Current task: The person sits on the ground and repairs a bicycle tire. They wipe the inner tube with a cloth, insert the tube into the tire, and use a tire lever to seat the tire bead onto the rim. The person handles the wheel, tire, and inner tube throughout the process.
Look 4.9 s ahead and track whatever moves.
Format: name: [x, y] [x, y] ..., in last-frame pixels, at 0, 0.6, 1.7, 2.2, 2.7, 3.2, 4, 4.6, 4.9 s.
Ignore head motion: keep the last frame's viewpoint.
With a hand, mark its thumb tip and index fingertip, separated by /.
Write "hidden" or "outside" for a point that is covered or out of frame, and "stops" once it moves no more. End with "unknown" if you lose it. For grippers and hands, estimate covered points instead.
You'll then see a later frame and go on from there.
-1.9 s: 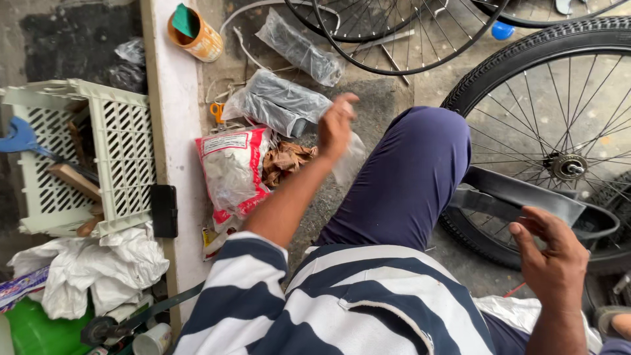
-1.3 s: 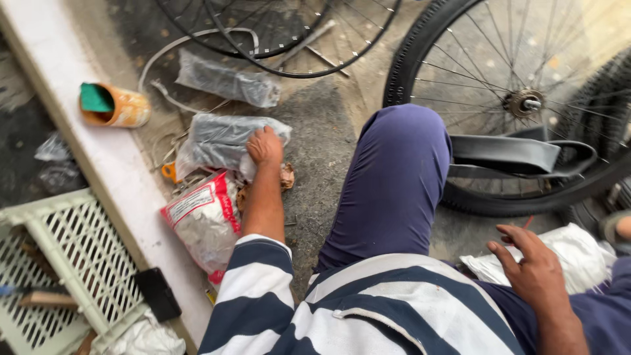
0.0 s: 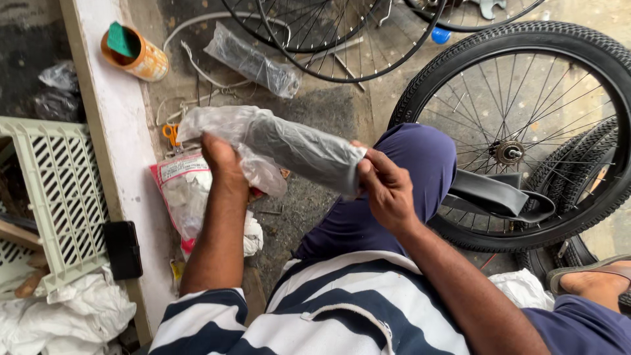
folded black inner tube: [304, 151] [328, 230] [336, 147] [332, 136] stops
folded black inner tube: [246, 117] [246, 117] [246, 117] [246, 117] [270, 113] [295, 121] [292, 126] [282, 158] [279, 168]
clear plastic wrapper: [266, 140] [303, 191] [335, 185] [302, 161] [286, 154] [301, 167] [302, 195] [347, 167] [391, 152]
clear plastic wrapper: [238, 115] [238, 115] [238, 115] [238, 115] [235, 132] [269, 129] [385, 191] [350, 226] [497, 238]
left hand: [220, 115]/[233, 113] [282, 167]/[290, 168] [333, 189]/[349, 154] [276, 140]/[262, 140] [253, 110]/[256, 117] [289, 139]/[283, 101] [268, 117]/[278, 105] [295, 170]/[310, 173] [257, 152]/[256, 157]
right hand: [357, 169]/[355, 149] [325, 249]/[322, 226] [346, 157]/[347, 149] [517, 239]/[529, 234] [498, 225]/[512, 208] [500, 324]/[521, 312] [394, 237]/[428, 192] [359, 287]/[354, 273] [550, 240]/[547, 229]

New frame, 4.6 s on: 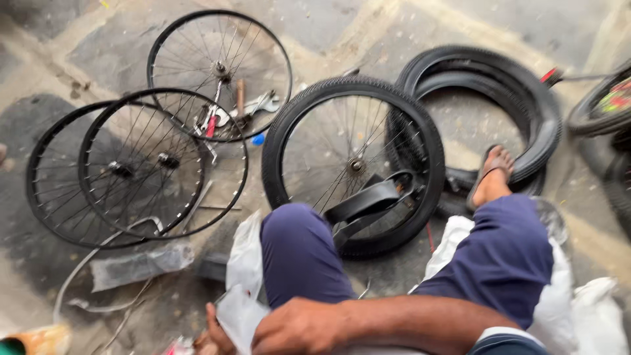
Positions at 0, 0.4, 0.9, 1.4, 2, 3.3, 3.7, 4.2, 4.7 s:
folded black inner tube: [173, 307] [188, 311] [158, 324] stops
folded black inner tube: [142, 266] [142, 266] [142, 266] [142, 266] [142, 266] [133, 288] [173, 238] [220, 265] [217, 290]
clear plastic wrapper: [246, 254] [210, 244] [210, 244] [210, 244] [237, 227] [404, 288] [345, 246] [291, 270] [277, 298]
clear plastic wrapper: [240, 316] [274, 253] [230, 252] [222, 229] [323, 179] [411, 269] [338, 215] [272, 241] [247, 277]
clear plastic wrapper: [142, 266] [142, 266] [142, 266] [142, 266] [142, 266] [132, 291] [177, 237] [221, 262] [220, 286]
left hand: [201, 300]/[218, 289] [158, 317]/[164, 322] [233, 233]/[269, 230] [271, 230]/[264, 210] [245, 245]/[234, 244] [149, 283]/[136, 279] [127, 261]/[129, 246] [177, 284]/[181, 266] [179, 305]/[189, 280]
right hand: outside/[266, 349] [338, 207]/[331, 203] [290, 263]/[277, 248] [283, 226]/[268, 214] [353, 174]/[339, 170] [417, 286]/[405, 277] [338, 238]/[338, 217] [286, 238]/[282, 237] [265, 276]/[263, 265]

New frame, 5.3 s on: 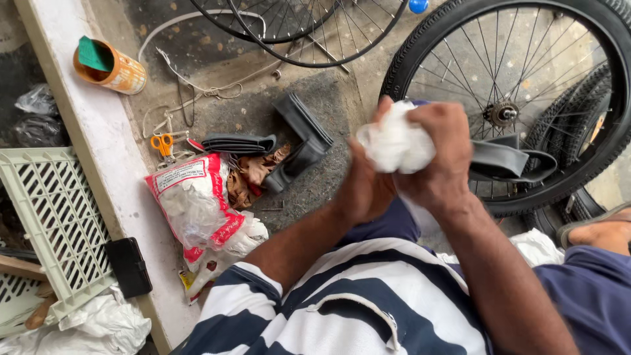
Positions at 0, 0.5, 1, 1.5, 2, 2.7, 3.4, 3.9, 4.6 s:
long gray inner tube: [503, 161] [503, 161] [503, 161] [503, 161] [452, 174] [521, 155] [491, 153] [490, 154] [508, 160]
clear plastic wrapper: [396, 140] [411, 134] [298, 146] hidden hidden hidden hidden hidden hidden
clear plastic wrapper: [396, 140] [411, 134] [297, 146] hidden hidden hidden hidden hidden hidden
clear plastic wrapper: [396, 140] [416, 132] [292, 146] hidden hidden hidden hidden hidden hidden
left hand: [345, 148]/[388, 105] [396, 124]/[399, 105] [294, 134]/[298, 128] [244, 174]/[242, 167] [237, 165]/[233, 160] [434, 172]/[441, 144] [451, 151]/[456, 149] [447, 163]/[452, 158] [460, 159]/[466, 154]
right hand: [382, 152]/[412, 114] [410, 159]/[424, 123] [352, 187]/[357, 142] [447, 191]/[460, 176] [460, 193]/[467, 201] [491, 161]/[489, 153] [453, 176]/[443, 177] [451, 182]/[439, 190] [452, 192]/[446, 189]

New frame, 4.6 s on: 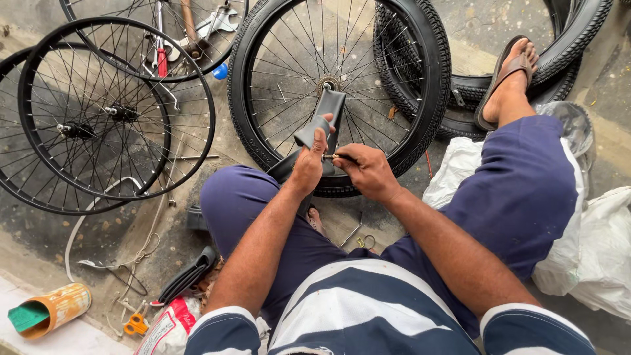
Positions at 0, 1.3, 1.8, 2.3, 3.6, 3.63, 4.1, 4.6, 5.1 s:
bicycle wheel with black tire: [330, 87] [330, 87] [330, 87] [330, 87] [330, 87] [330, 87] [330, 87] [330, 87] [319, 70]
long gray inner tube: [319, 120] [319, 118] [320, 119] [319, 120] [315, 118] [314, 118] [306, 115] [290, 82] [348, 141]
left hand: [319, 132]/[330, 116] [328, 134]/[332, 115] [325, 132]/[331, 116] [326, 133]/[331, 116] [288, 110]/[302, 107] [289, 110]/[302, 109] [316, 123]/[333, 131] [271, 107]/[237, 66] [281, 153]/[280, 155]
right hand: [339, 159]/[338, 158] [334, 150]/[336, 164] [336, 152]/[336, 162] [335, 155]/[335, 154] [394, 192]/[398, 188] [393, 191]/[397, 188] [357, 156]/[358, 143] unknown

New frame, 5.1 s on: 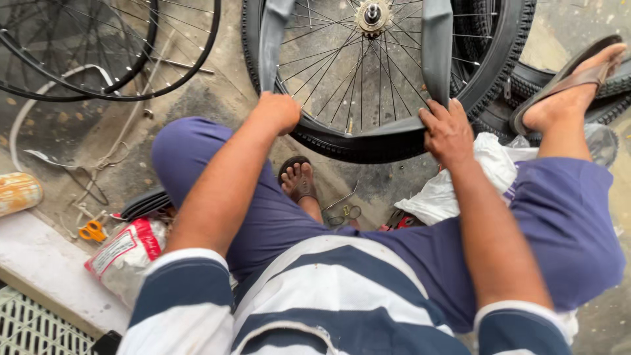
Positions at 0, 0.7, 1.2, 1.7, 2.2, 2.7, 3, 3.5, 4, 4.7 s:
bicycle wheel with black tire: [373, 17] [382, 34] [368, 32] [383, 25] [382, 47] [385, 65] [386, 69] [387, 69] [382, 70] [361, 80]
long gray inner tube: [380, 130] [370, 105] [339, 105] [347, 102] [446, 99] [443, 114] [443, 119] [446, 121] [446, 120] [438, 107]
left hand: [291, 107]/[289, 108] [285, 84]/[286, 87] [308, 132]/[318, 117] [320, 136]/[323, 126] [328, 175]/[340, 162] [335, 177]/[340, 169] [346, 163]/[346, 161] [352, 170]/[352, 169] [356, 164]/[355, 164] [350, 152]/[338, 144]
right hand: [432, 122]/[423, 106] [442, 121]/[440, 96] [365, 137]/[367, 113] [375, 138]/[360, 129] [365, 190]/[369, 165] [359, 192]/[365, 176] [360, 189]/[365, 183] [375, 189]/[377, 187] [377, 176]/[379, 175] [429, 172]/[433, 169]

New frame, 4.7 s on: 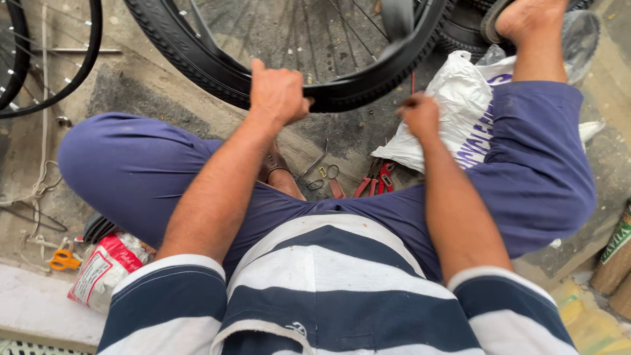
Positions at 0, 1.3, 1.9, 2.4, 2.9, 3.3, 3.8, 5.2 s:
bicycle wheel with black tire: [301, 10] outside outside outside outside outside outside outside
long gray inner tube: [396, 25] outside outside outside outside outside [398, 16] outside
left hand: [308, 103]/[293, 96] [313, 119]/[300, 103] [309, 119]/[297, 105] [308, 121]/[295, 105] [309, 122]/[296, 105] [297, 101]/[294, 98] [307, 114]/[297, 97] [300, 110]/[288, 91]
right hand: [400, 105]/[404, 100] [315, 89]/[310, 87] [317, 94]/[312, 93] [313, 96]/[313, 92] [315, 96]/[316, 93] [312, 101]/[310, 90] [309, 84]/[312, 61] [300, 85]/[296, 57]

